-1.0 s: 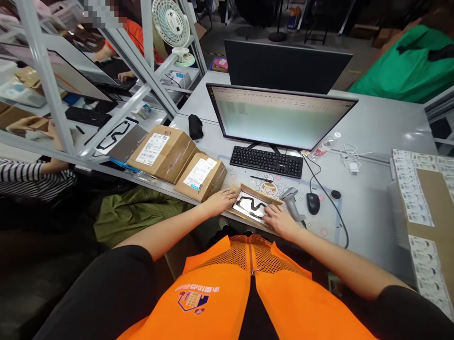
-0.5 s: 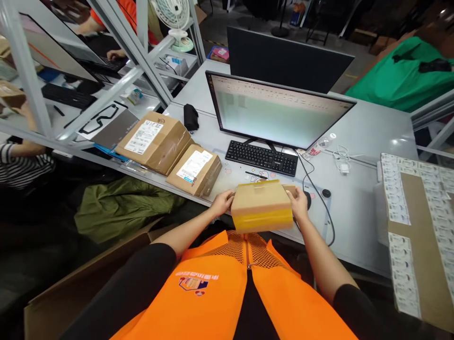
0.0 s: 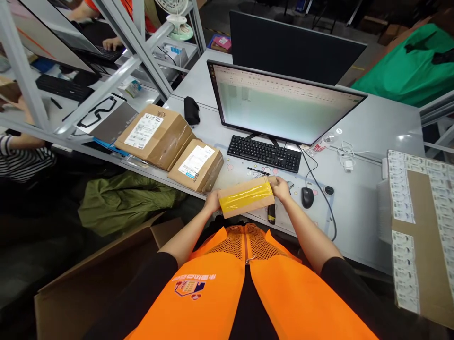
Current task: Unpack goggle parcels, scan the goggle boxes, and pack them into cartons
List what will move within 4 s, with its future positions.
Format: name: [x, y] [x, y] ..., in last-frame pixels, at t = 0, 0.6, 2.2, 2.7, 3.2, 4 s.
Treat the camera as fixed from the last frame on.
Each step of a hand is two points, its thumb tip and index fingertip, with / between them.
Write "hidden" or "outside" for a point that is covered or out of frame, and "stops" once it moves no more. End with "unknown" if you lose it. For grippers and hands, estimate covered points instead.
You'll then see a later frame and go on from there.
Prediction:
cardboard box with yellow tape: [246, 196] [317, 233] hidden hidden hidden hidden
white goggle box: [247, 194] [247, 194] [247, 194] [247, 194] [251, 191] [246, 204]
clear plastic wrap: hidden [284, 174] [280, 262] [327, 307] [353, 307] hidden
left hand: [226, 197]/[226, 197] [265, 202]/[270, 203] [285, 243]/[275, 242] [323, 297]/[320, 277] [254, 211]/[251, 192] [243, 222]/[232, 196]
right hand: [269, 183]/[270, 181] [372, 251]/[340, 224] unknown

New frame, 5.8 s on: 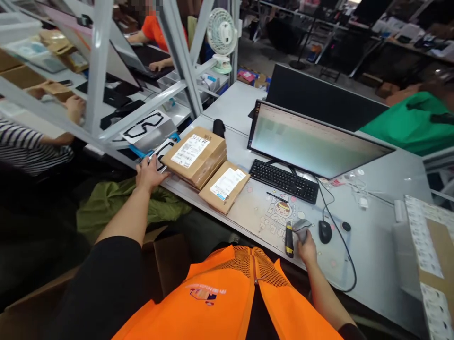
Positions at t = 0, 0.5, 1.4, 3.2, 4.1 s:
white goggle box: [165, 152] [159, 162] [165, 168] stops
grey barcode scanner: [302, 230] [305, 229] hidden [314, 227] [308, 217]
small parcel with white and blue label: [225, 187] [225, 187] [228, 182] [268, 214] [266, 215]
left hand: [174, 170]/[155, 156] [161, 163]/[154, 154] [236, 202]/[226, 181] [264, 235]/[264, 208] [256, 241]/[254, 210]

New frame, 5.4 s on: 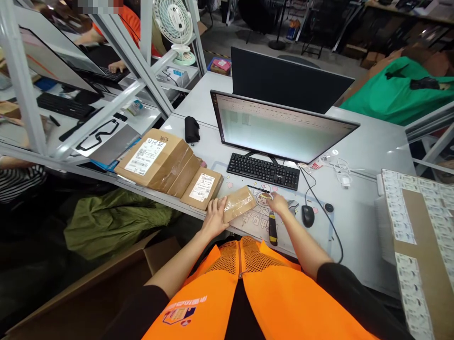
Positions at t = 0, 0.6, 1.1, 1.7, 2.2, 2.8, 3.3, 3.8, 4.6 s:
small parcel with white and blue label: [238, 204] [249, 214] [249, 214] [241, 213] [246, 213] [249, 215] [245, 221] [249, 215] [249, 217]
yellow and black utility knife: [272, 229] [281, 231] [275, 228] [240, 206] [267, 204] [274, 218] [277, 222] [280, 225] [280, 225]
left hand: [228, 223]/[226, 197] [232, 226]/[241, 199] [234, 225]/[241, 199] [236, 226]/[228, 196] [234, 227]/[228, 197] [240, 225]/[242, 214] [241, 239]/[246, 224] [238, 226]/[240, 229] [223, 197]/[225, 197]
right hand: [268, 198]/[271, 193] [274, 214]/[274, 222] [268, 224]/[271, 232] [238, 208]/[239, 207] [269, 213]/[270, 212] [272, 218]/[274, 211] [252, 214]/[250, 203] [268, 202]/[259, 196] [276, 213]/[276, 212]

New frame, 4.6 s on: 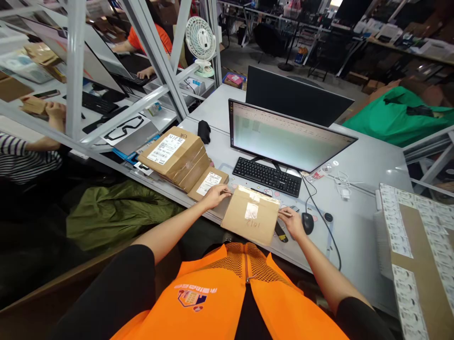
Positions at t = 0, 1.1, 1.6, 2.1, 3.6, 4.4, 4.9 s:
small parcel with white and blue label: [251, 215] [270, 225] hidden hidden hidden hidden hidden
white goggle box: hidden hidden [256, 215] [256, 216] [213, 227] [136, 150] [141, 146]
left hand: [228, 194]/[230, 194] [244, 203]/[241, 205] [263, 210]/[257, 194] [244, 221]/[246, 203] [206, 246]/[196, 222] [143, 163]/[117, 155] [179, 182]/[177, 178]
right hand: [277, 214]/[277, 213] [309, 226]/[288, 222] unknown

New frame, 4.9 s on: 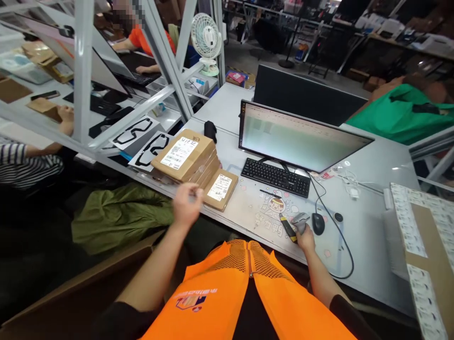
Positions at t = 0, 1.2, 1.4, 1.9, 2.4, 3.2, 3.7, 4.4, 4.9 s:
grey barcode scanner: hidden hidden hidden [315, 222] [319, 221] [320, 211] [327, 215] stops
small parcel with white label: [220, 189] [243, 211] [248, 218] [257, 218] [263, 215] stops
left hand: [196, 187]/[193, 182] [241, 233]/[236, 206] [245, 241]/[242, 212] [248, 240]/[253, 210] [252, 234]/[252, 202] stops

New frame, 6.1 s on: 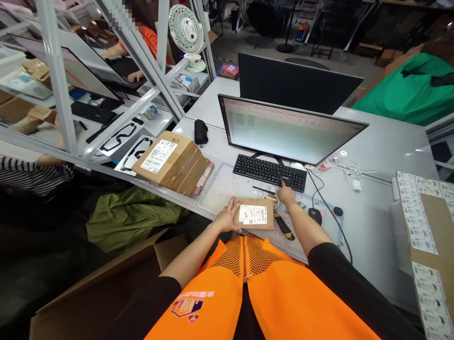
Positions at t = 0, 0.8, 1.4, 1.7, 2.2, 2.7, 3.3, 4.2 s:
yellow and black utility knife: [284, 227] [284, 227] [279, 218] [279, 233] [276, 233] [274, 232] [273, 233] [281, 241]
small parcel with white label: [255, 213] [255, 214] [242, 215] [245, 215] [242, 213] [243, 213] [243, 214] [250, 220]
left hand: [239, 233]/[241, 201] [241, 234]/[242, 202] [238, 209]/[239, 202] [237, 205]/[235, 194] [233, 198]/[232, 198] [233, 198]/[232, 198] [232, 199]/[232, 199] [261, 254]/[264, 248]

